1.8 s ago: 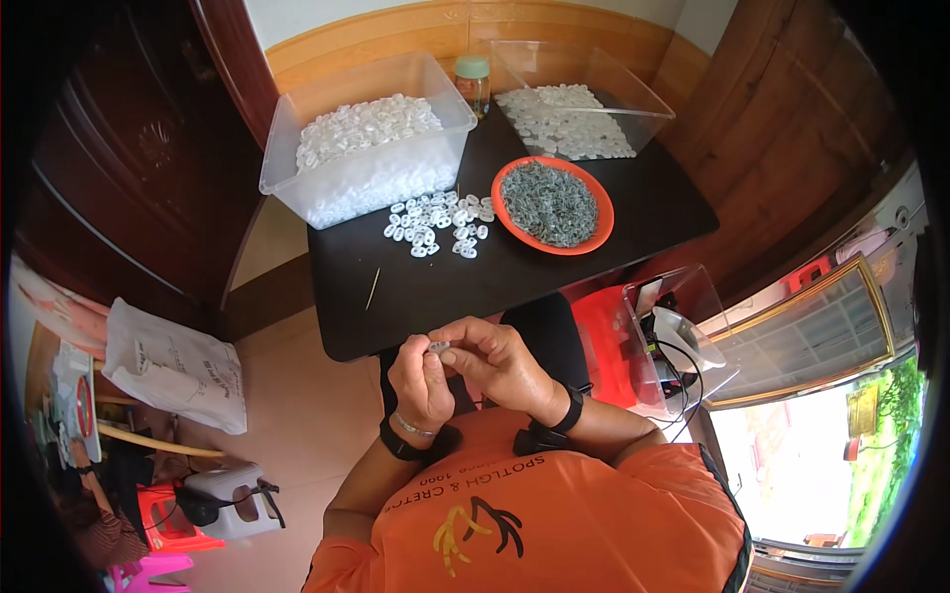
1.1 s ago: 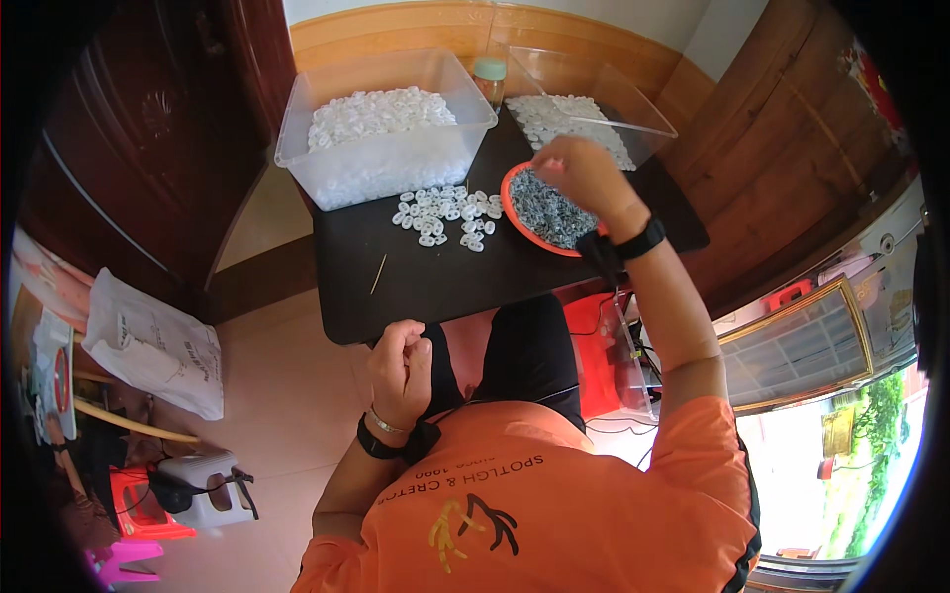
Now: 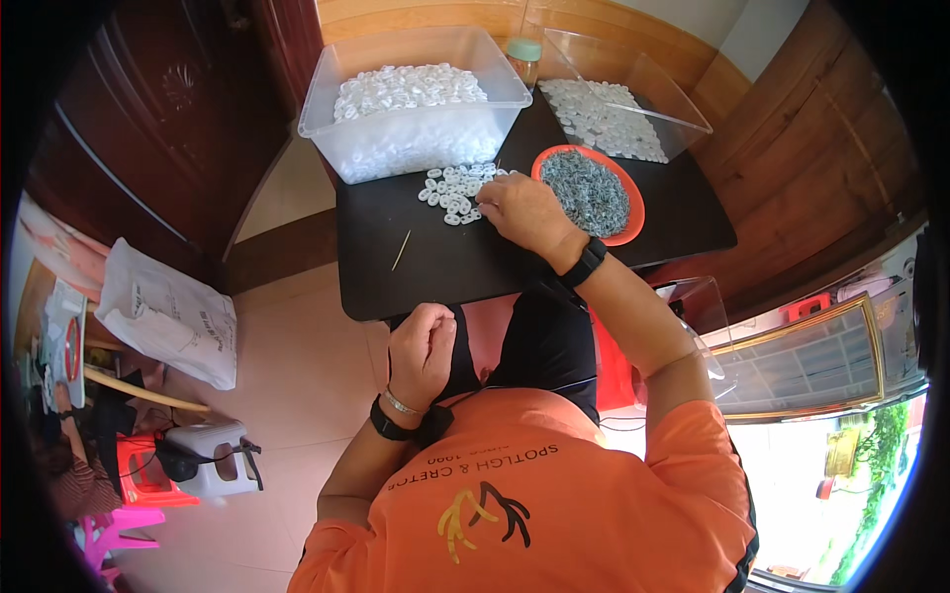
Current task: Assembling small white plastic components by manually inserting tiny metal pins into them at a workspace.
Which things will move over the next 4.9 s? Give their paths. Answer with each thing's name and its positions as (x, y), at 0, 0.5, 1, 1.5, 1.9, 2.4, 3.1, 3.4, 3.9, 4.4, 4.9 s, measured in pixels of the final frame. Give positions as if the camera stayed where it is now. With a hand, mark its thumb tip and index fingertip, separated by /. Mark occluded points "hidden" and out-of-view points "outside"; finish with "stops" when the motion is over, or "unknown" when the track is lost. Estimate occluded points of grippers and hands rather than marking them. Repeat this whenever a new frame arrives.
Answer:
small white plastic insert: hidden hidden (459, 301) (450, 302) (452, 302) (457, 307) (466, 306) (469, 309) (472, 314) (471, 315) (441, 297)
tiny metal pin: hidden hidden hidden hidden hidden hidden hidden hidden (475, 306) (475, 307) (445, 290)
right hand: (487, 208)/(489, 204) (477, 210)/(478, 204) (469, 301)/(465, 294) (528, 261)/(526, 247) (585, 203)/(589, 200) (594, 190)/(598, 189) (551, 232)/(551, 240) (488, 292)/(491, 306) (480, 301)/(485, 311) (476, 317)/(487, 318) (475, 248)/(473, 247)

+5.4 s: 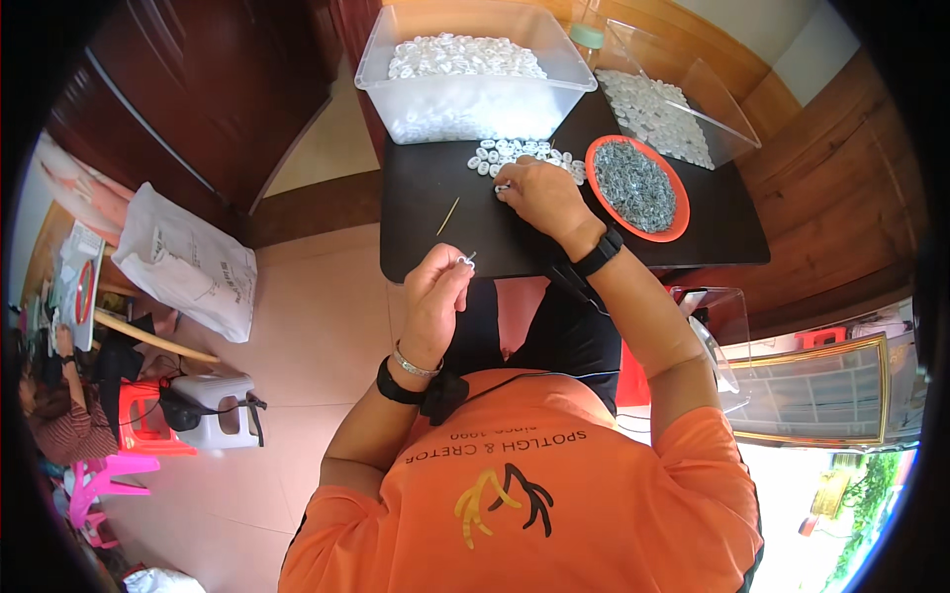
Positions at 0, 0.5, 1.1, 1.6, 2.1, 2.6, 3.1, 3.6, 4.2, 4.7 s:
small white plastic insert: (466, 262) (478, 267) (506, 276) (501, 276) (496, 278) (493, 280) (493, 280) (503, 288) (518, 295) (515, 295)
tiny metal pin: (472, 255) (482, 259) (513, 270) (507, 272) (503, 271) (499, 274) hidden hidden hidden hidden
white oval plastic shell: (502, 188) (511, 213) (525, 256) (515, 277) (515, 266) (509, 266) (505, 272) (509, 279) (521, 288) (516, 290)
left hand: (465, 263)/(467, 278) (473, 269)/(475, 282) (504, 275)/(504, 290) (496, 275)/(500, 288) (492, 277)/(495, 289) (489, 280)/(492, 293) (492, 280)/(496, 293) (496, 279)/(504, 292) (505, 281)/(514, 297) (499, 278)/(512, 298)
right hand: (507, 193)/(506, 186) (511, 200)/(512, 193) (537, 253)/(527, 247) (524, 280)/(512, 268) (519, 263)/(511, 260) (519, 266)/(511, 258) (510, 287)/(507, 271) (505, 303)/(515, 276) (516, 309)/(524, 280) (511, 307)/(522, 277)

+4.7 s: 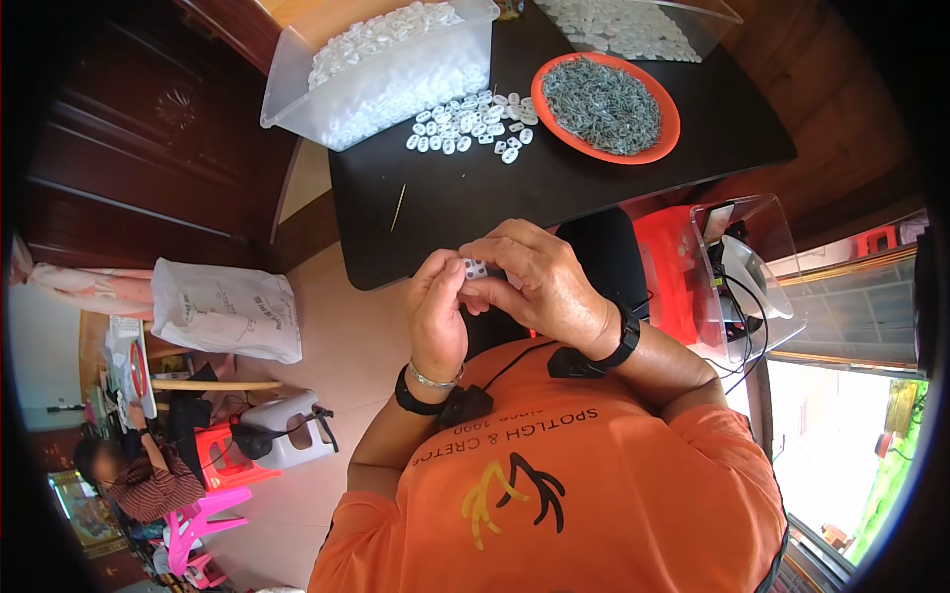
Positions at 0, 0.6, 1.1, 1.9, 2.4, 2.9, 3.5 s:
small white plastic insert: (473, 273) (481, 277) (482, 251) hidden hidden hidden hidden
white oval plastic shell: (473, 267) (482, 274) (482, 249) hidden hidden hidden hidden
small white plastic insert: hidden hidden hidden hidden hidden (470, 239) (480, 256)
left hand: (451, 259)/(475, 275) (462, 269)/(480, 284) (444, 265)/(471, 277) (436, 277)/(458, 285) (442, 277)/(465, 286) (454, 250)/(476, 262) (474, 257)/(489, 273)
right hand: (472, 287)/(470, 253) (478, 291)/(476, 266) (493, 257)/(494, 230) (527, 116)/(528, 116) (515, 110)/(515, 109) (474, 236)/(478, 232) (493, 255)/(491, 246)

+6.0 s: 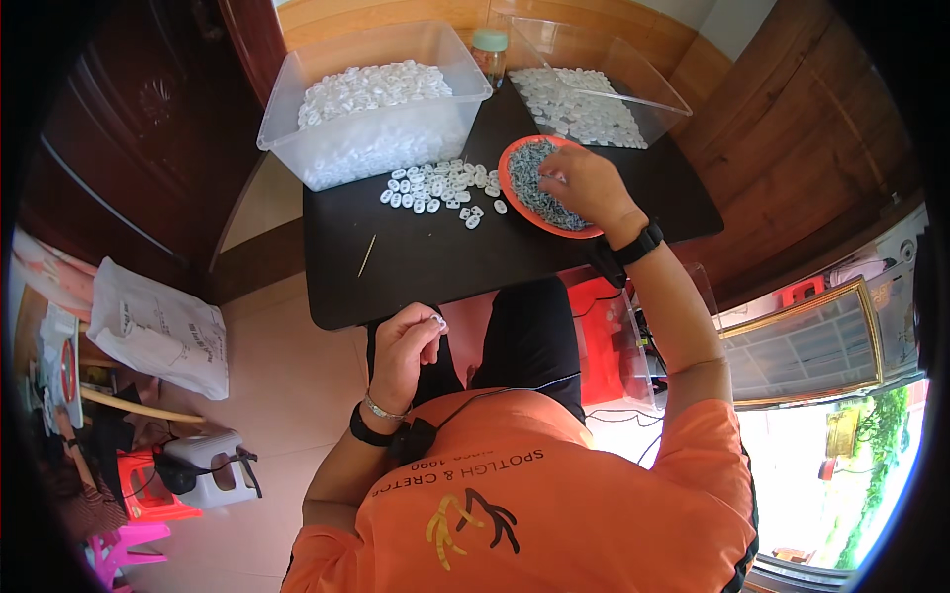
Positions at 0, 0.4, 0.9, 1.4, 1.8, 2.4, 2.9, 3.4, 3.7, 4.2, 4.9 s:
small white plastic insert: hidden (437, 320) (439, 318) (435, 313) (430, 316) (435, 318) (439, 322) (446, 328) (439, 326) (409, 313) (417, 325)
tiny metal pin: hidden hidden hidden hidden (436, 307) (439, 310) (446, 318) (434, 313) (427, 310) (415, 306) (422, 318)
right hand: (547, 183)/(546, 175) (533, 187)/(534, 185) (550, 180)/(549, 175) (456, 312)/(450, 306) (451, 307)/(449, 307) (452, 311)/(452, 308) (461, 322)/(463, 316) (466, 322)/(466, 319) (457, 323)/(457, 321) (430, 311)/(419, 306) (429, 311)/(436, 318)

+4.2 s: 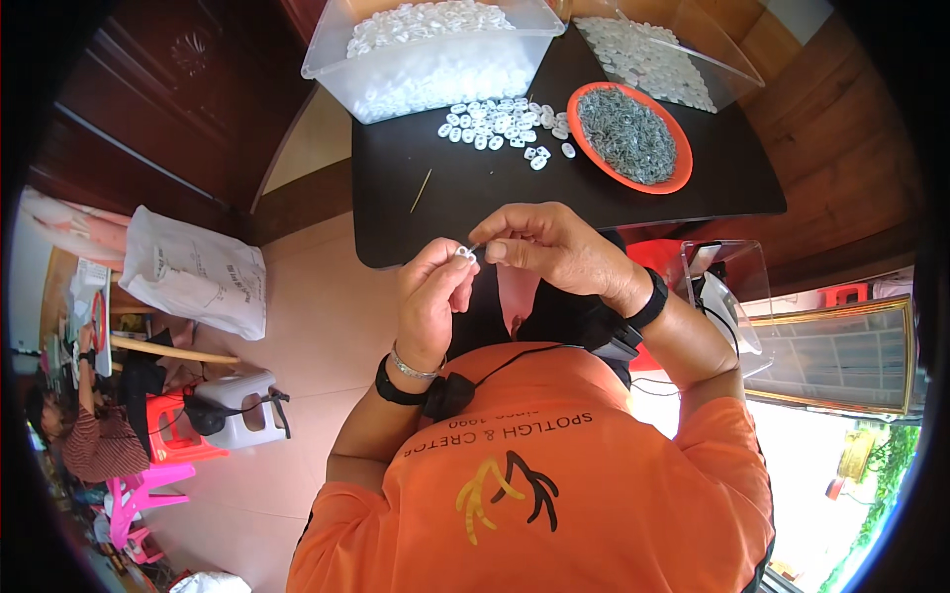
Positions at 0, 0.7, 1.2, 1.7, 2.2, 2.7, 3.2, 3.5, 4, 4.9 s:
small white plastic insert: (466, 254) (474, 267) (474, 271) (440, 262) (445, 264) (460, 250) (470, 252) (470, 253) (473, 252) (480, 263)
tiny metal pin: (473, 246) (480, 260) (477, 263) (448, 253) (452, 256) (467, 243) (477, 243) (477, 245) hidden hidden
white oval plastic shell: (537, 163) (537, 163) (537, 163) (537, 163) (536, 161) (500, 207) (492, 231) (492, 233) (483, 242) (487, 253)
left hand: (460, 253)/(472, 270) (471, 268)/(478, 286) (469, 271)/(476, 288) (434, 264)/(447, 278) (437, 265)/(450, 279) (453, 253)/(466, 265) (462, 254)/(475, 265) (464, 251)/(476, 265) (469, 250)/(483, 267) (466, 251)/(484, 266)
right hand: (489, 253)/(477, 247) (489, 252)/(496, 261) (491, 267)/(496, 265) (558, 153)/(553, 143) (540, 164)/(544, 157) (506, 202)/(500, 197) (502, 233)/(496, 222) (501, 235)/(498, 225) (491, 245)/(488, 236) (489, 276)/(491, 249)

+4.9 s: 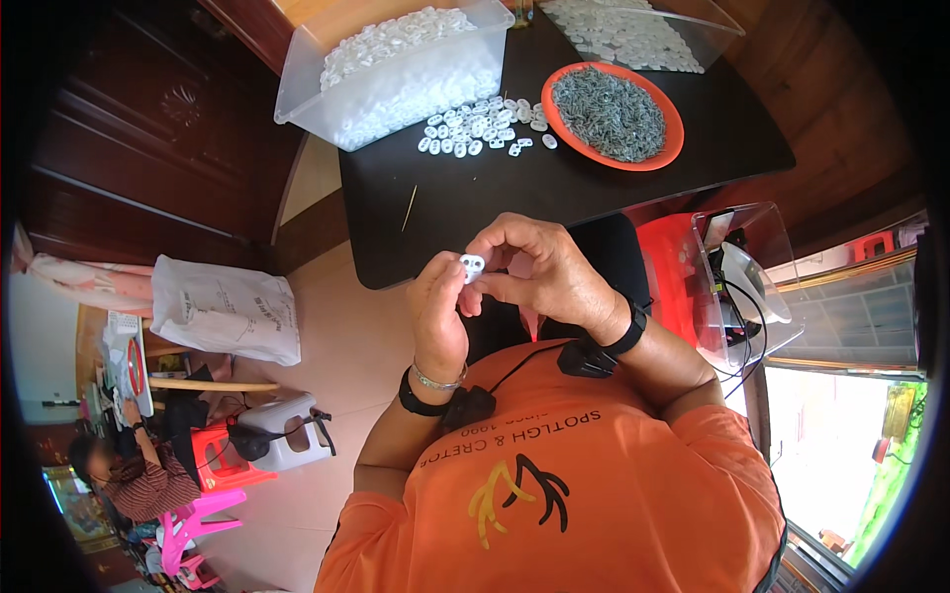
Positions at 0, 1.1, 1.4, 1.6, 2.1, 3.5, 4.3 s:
small white plastic insert: (469, 273) (471, 272) (474, 277) (475, 280) (479, 281) (481, 314) (480, 310)
white oval plastic shell: (472, 262) (473, 260) (473, 266) (475, 267) (478, 268) (483, 305) (482, 305)
left hand: (453, 263)/(475, 274) (462, 273)/(478, 285) (464, 280)/(476, 288) (464, 280)/(474, 289) (468, 279)/(479, 291) (478, 322)/(471, 290) (474, 323)/(467, 290)
right hand: (480, 285)/(477, 258) (488, 269)/(480, 256) (491, 265)/(481, 257) (491, 268)/(481, 262) (482, 295)/(478, 263) (492, 329)/(481, 304) (489, 322)/(476, 301)

